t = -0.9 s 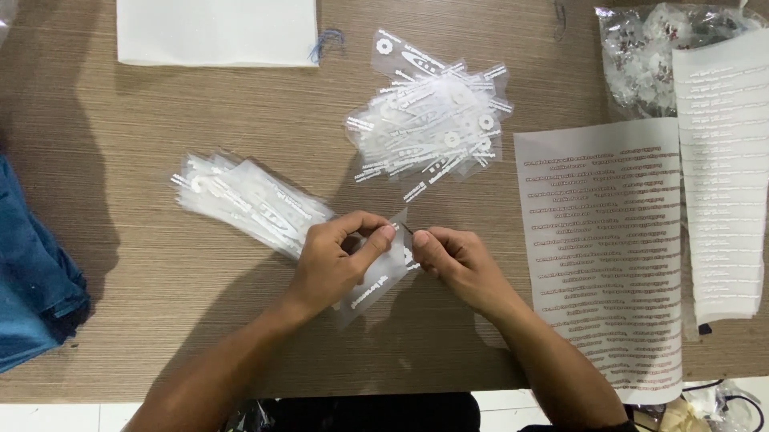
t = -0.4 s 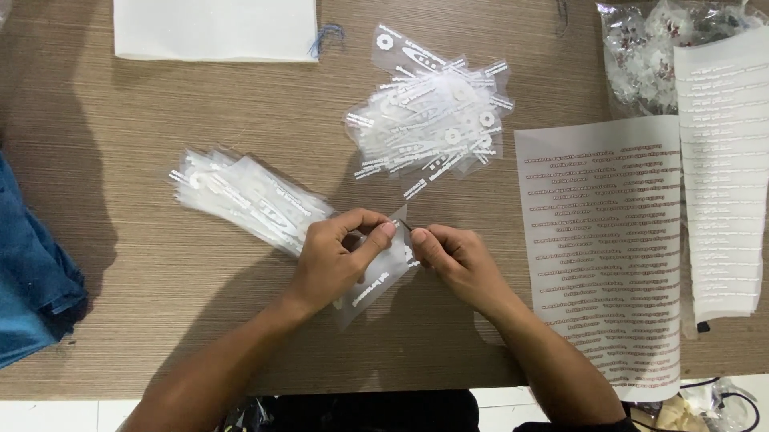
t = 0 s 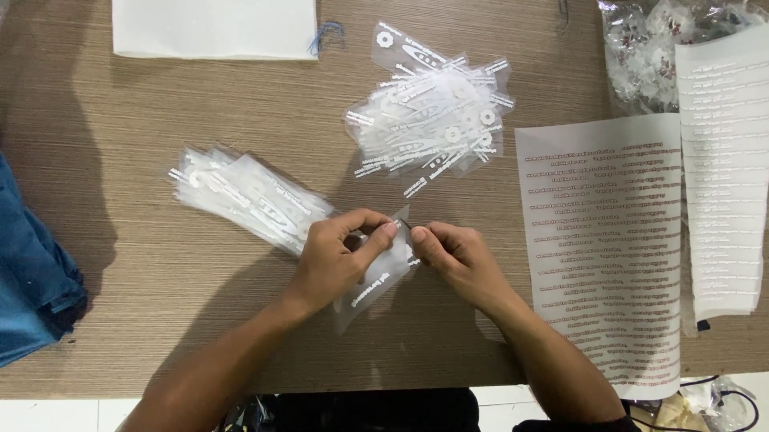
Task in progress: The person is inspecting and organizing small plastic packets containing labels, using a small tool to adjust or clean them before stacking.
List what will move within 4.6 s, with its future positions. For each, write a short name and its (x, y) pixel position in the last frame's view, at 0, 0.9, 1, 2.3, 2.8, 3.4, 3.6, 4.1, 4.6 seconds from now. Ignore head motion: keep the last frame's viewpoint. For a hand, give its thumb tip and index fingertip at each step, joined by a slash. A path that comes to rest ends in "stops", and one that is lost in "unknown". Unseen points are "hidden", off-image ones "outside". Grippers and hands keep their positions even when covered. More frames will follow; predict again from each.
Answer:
clear plastic label sheet with white print: (371, 270) (370, 277) (370, 278) (369, 179) (369, 195) (384, 314) (381, 292) (384, 289) (375, 265)
small dark thread snips: (408, 228) (406, 229) (405, 230) (445, 228) (464, 217) (450, 241) (451, 241) (451, 234) (448, 216)
left hand: (393, 228)/(397, 231) (397, 236)/(401, 236) (397, 238)/(402, 239) (375, 201)/(383, 190) (382, 208)/(381, 205) (351, 192)/(349, 230) (364, 206)/(387, 183) (409, 269)/(410, 264) (399, 235)/(402, 233)
right hand: (414, 228)/(420, 262) (414, 232)/(422, 262) (414, 234)/(423, 263) (399, 242)/(411, 227) (427, 219)/(425, 219) (414, 247)/(407, 242) (411, 248)/(411, 242) (412, 236)/(410, 231) (441, 219)/(425, 236)

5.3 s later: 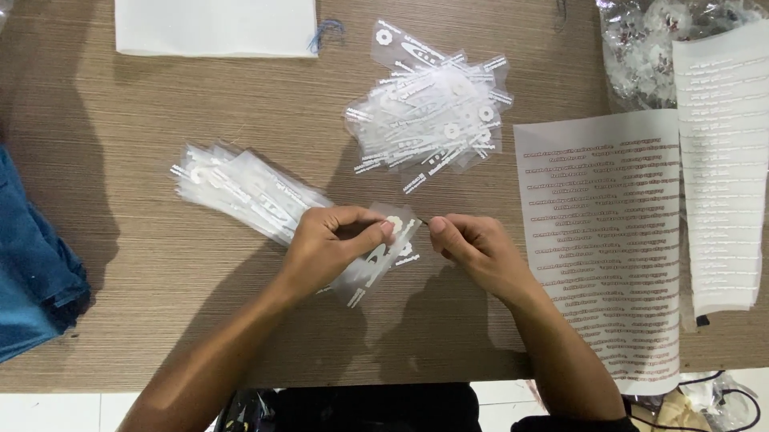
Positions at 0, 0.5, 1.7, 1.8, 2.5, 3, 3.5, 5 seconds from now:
clear plastic label sheet with white print: (374, 254) (373, 255) (371, 259) (371, 260) (376, 267) (378, 271) (380, 274) (386, 282)
small dark thread snips: (428, 224) (426, 226) (422, 231) (420, 231) (417, 233) (414, 232) (411, 233) (407, 236)
left hand: (394, 230)/(397, 223) (396, 229)/(398, 224) (395, 238)/(399, 230) (395, 239)/(398, 232) (400, 244)/(403, 238) (401, 247)/(404, 242) (404, 251)/(407, 247) (399, 241)/(407, 251)
right hand: (433, 217)/(437, 257) (432, 221)/(439, 258) (429, 225)/(438, 258) (428, 224)/(441, 259) (423, 228)/(438, 264) (422, 229)/(434, 264) (417, 231)/(433, 263) (417, 233)/(435, 267)

